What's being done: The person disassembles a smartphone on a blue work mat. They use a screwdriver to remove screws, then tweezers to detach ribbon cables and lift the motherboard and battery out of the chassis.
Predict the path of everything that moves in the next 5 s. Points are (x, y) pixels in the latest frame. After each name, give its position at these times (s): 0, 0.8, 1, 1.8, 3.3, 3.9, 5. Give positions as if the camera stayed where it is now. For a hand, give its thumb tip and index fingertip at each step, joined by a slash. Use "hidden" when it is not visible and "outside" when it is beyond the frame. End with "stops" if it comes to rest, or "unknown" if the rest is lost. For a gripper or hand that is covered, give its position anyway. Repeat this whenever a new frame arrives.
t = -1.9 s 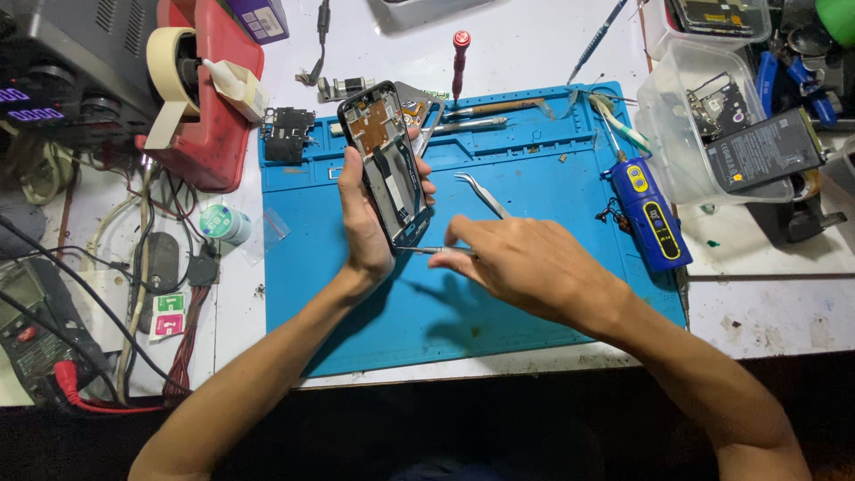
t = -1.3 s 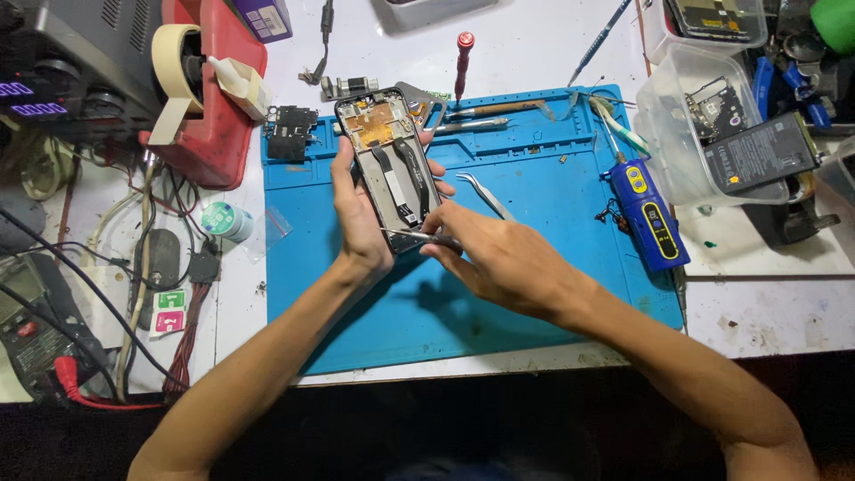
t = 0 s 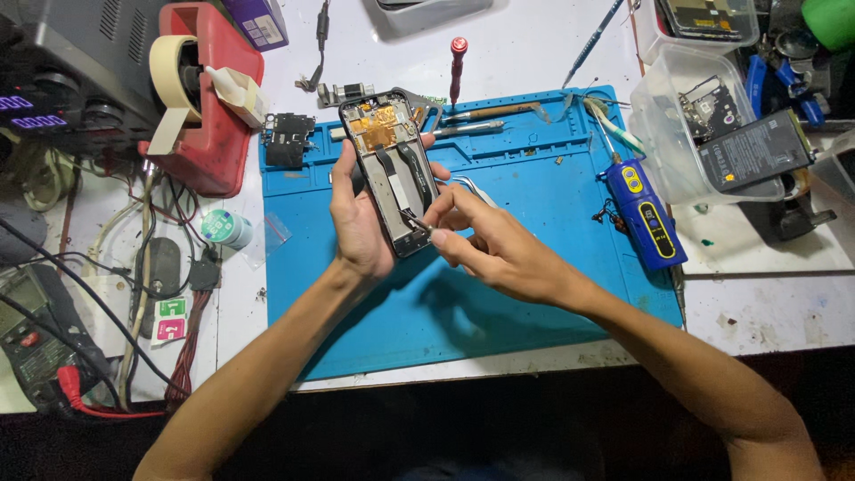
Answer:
silver precision screwdriver: (441, 235) (789, 57) (824, 60) hidden (480, 230) stops
left hand: (343, 150)/(431, 138) (359, 152)/(445, 148) (364, 155)/(447, 151) (339, 147)/(420, 135) (344, 156)/(415, 135) stops
right hand: (435, 237)/(424, 231) (761, 38)/(776, 37) (803, 50)/(820, 50) (621, 126)/(613, 44) (465, 236)/(493, 250) (462, 237)/(486, 237) (482, 246)/(471, 235)

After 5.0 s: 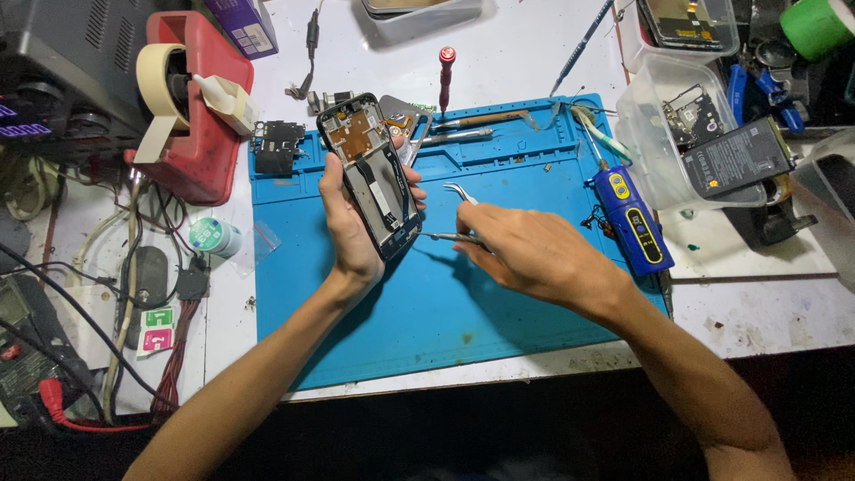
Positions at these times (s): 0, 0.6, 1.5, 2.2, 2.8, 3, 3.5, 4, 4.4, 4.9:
silver precision screwdriver: (468, 238) (785, 117) (515, 200) (467, 226) (469, 229) (466, 229) (470, 232) (470, 225) (461, 225) (448, 226)
left hand: (330, 164)/(404, 143) (334, 164)/(409, 144) (326, 160)/(401, 140) (321, 160)/(398, 143) (332, 162)/(407, 142) (331, 164)/(406, 142) (330, 163)/(405, 142) (330, 162)/(405, 142) (324, 165)/(405, 146) (309, 162)/(401, 144)
right hand: (472, 253)/(461, 242) (764, 108)/(756, 129) (515, 225)/(510, 206) (460, 229)/(468, 241) (467, 241)/(475, 236) (455, 231)/(485, 248) (461, 254)/(462, 206) (479, 246)/(468, 231) (477, 218)/(477, 195) (448, 243)/(445, 231)

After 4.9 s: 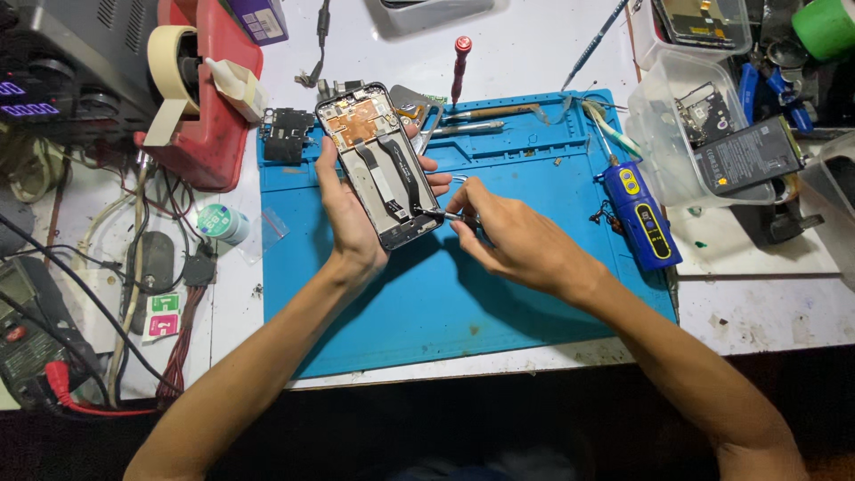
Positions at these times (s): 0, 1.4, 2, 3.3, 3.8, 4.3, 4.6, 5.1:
silver precision screwdriver: (460, 216) (689, 110) (808, 80) (462, 234) stops
left hand: (325, 147)/(416, 133) (345, 145)/(432, 140) (340, 142)/(425, 135) (341, 149)/(407, 126) (347, 155)/(421, 145) (346, 158)/(409, 132) stops
right hand: (460, 233)/(457, 221) (661, 103)/(665, 102) (746, 82)/(768, 82) (461, 238)/(466, 252) (456, 248)/(469, 240) (467, 257)/(468, 224) (467, 260)/(470, 223) (465, 256)/(469, 245)

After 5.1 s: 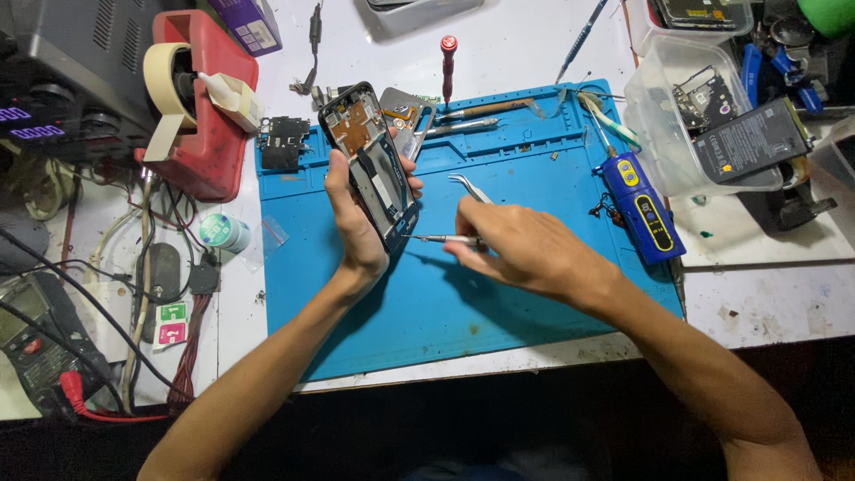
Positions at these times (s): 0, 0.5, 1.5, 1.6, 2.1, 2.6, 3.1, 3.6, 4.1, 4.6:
opened smartphone chassis: (370, 168) (370, 167) (373, 172) (374, 173) (371, 173) (377, 175) (374, 179) (373, 182) (378, 177) (388, 176)
silver precision screwdriver: (454, 239) (452, 237) (442, 239) (439, 243) (431, 241) (442, 246) (430, 251) (418, 257) (456, 232) (797, 81)
left hand: (331, 164)/(396, 135) (332, 163)/(397, 135) (320, 157)/(403, 139) (320, 158)/(408, 141) (313, 158)/(403, 140) (326, 160)/(409, 145) (331, 167)/(402, 149) (332, 167)/(405, 147) (331, 163)/(403, 147) (345, 158)/(421, 151)
right hand: (459, 256)/(463, 244) (458, 240)/(474, 250) (441, 257)/(440, 245) (435, 260)/(431, 252) (434, 254)/(424, 246) (428, 260)/(427, 245) (421, 265)/(424, 252) (411, 270)/(417, 252) (454, 238)/(463, 221) (771, 69)/(779, 102)

